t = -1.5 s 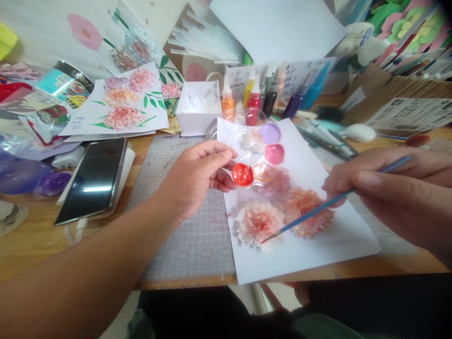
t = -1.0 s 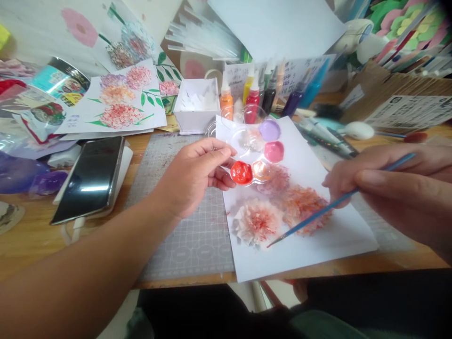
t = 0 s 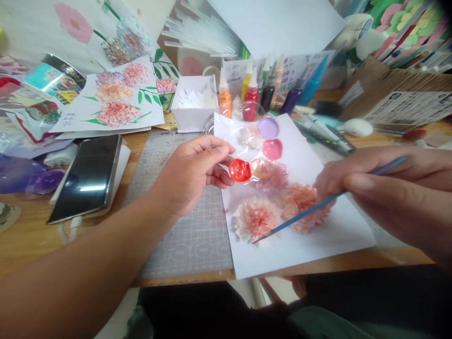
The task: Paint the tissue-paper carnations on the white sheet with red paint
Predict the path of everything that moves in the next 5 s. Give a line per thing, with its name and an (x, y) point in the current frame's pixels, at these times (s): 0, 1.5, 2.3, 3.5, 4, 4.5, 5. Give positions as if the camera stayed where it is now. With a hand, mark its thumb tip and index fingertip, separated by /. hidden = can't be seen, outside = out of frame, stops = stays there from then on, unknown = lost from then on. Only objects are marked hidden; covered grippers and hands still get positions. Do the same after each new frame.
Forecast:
thin blue paintbrush: (330, 200) (350, 198) (402, 151) (360, 177) (351, 169) (334, 173) (325, 174)
right hand: (343, 181)/(330, 186) (356, 186)/(345, 187) (437, 133)/(414, 135) (379, 151)/(361, 164) (364, 150)/(350, 165) (352, 156)/(340, 171) (341, 159)/(330, 171)

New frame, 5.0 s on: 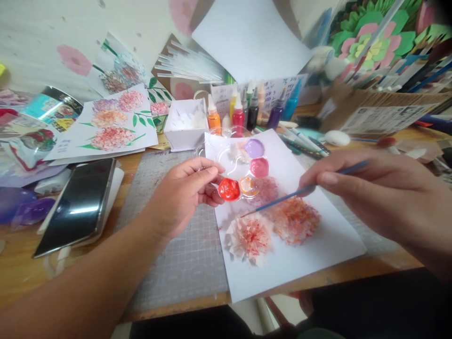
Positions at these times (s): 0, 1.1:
thin blue paintbrush: (305, 189) (332, 189)
right hand: (315, 175)/(309, 186) (343, 179)/(335, 178)

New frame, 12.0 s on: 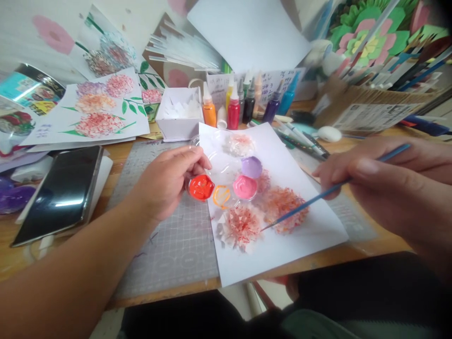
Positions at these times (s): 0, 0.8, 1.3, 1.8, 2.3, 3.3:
right hand: (348, 166)/(339, 179) (348, 160)/(336, 169) (348, 156)/(337, 166) (349, 162)/(332, 172) (337, 166)/(324, 176) (342, 164)/(330, 177)

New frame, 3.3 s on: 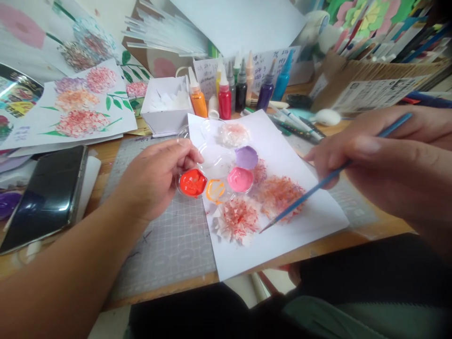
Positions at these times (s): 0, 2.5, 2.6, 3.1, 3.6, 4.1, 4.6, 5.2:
thin blue paintbrush: (335, 173) (345, 173) (327, 186) (324, 188) (311, 201) (322, 193) (321, 189) (327, 187)
right hand: (340, 143)/(328, 160) (358, 152)/(339, 161) (341, 161)/(326, 172) (330, 170)/(316, 177) (318, 186)/(301, 194) (324, 175)/(315, 185) (328, 169)/(316, 181) unknown

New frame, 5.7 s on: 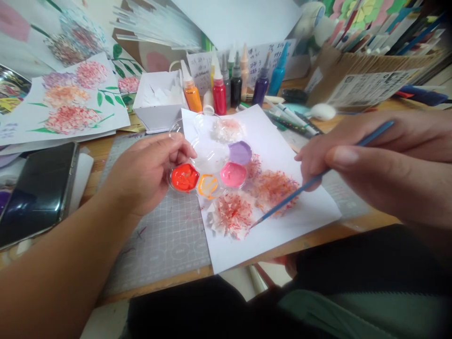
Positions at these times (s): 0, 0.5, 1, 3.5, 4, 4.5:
thin blue paintbrush: (321, 176) (324, 175) (329, 178) (350, 128) (335, 156) (329, 157)
right hand: (320, 158)/(309, 171) (327, 156)/(314, 171) (336, 159)/(324, 177) (362, 103)/(349, 119) (339, 122)/(329, 142) (332, 119)/(331, 150)

